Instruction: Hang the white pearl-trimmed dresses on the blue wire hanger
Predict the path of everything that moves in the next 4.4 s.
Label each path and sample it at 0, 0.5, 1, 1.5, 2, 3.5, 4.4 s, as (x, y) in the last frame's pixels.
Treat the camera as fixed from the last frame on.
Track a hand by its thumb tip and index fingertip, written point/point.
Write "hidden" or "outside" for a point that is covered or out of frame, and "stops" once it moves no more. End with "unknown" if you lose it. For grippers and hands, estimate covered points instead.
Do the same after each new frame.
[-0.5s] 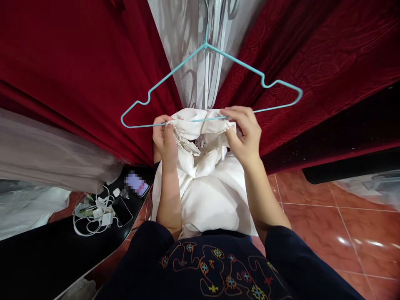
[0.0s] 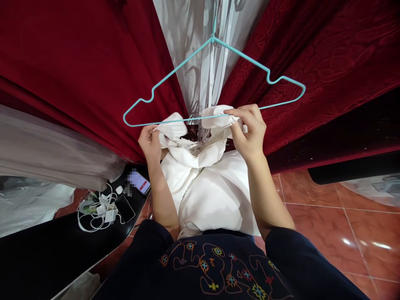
left hand: (158, 127)/(157, 128) (120, 92)/(117, 94) (196, 120)/(198, 128) (165, 111)/(177, 126) (163, 110)/(172, 126) (153, 111)/(150, 98) (186, 127)/(183, 122)
right hand: (230, 121)/(223, 114) (230, 120)/(223, 115) (231, 118)/(226, 113) (286, 120)/(292, 113) (294, 78)/(303, 60) (217, 117)/(224, 122) (212, 117)/(220, 120)

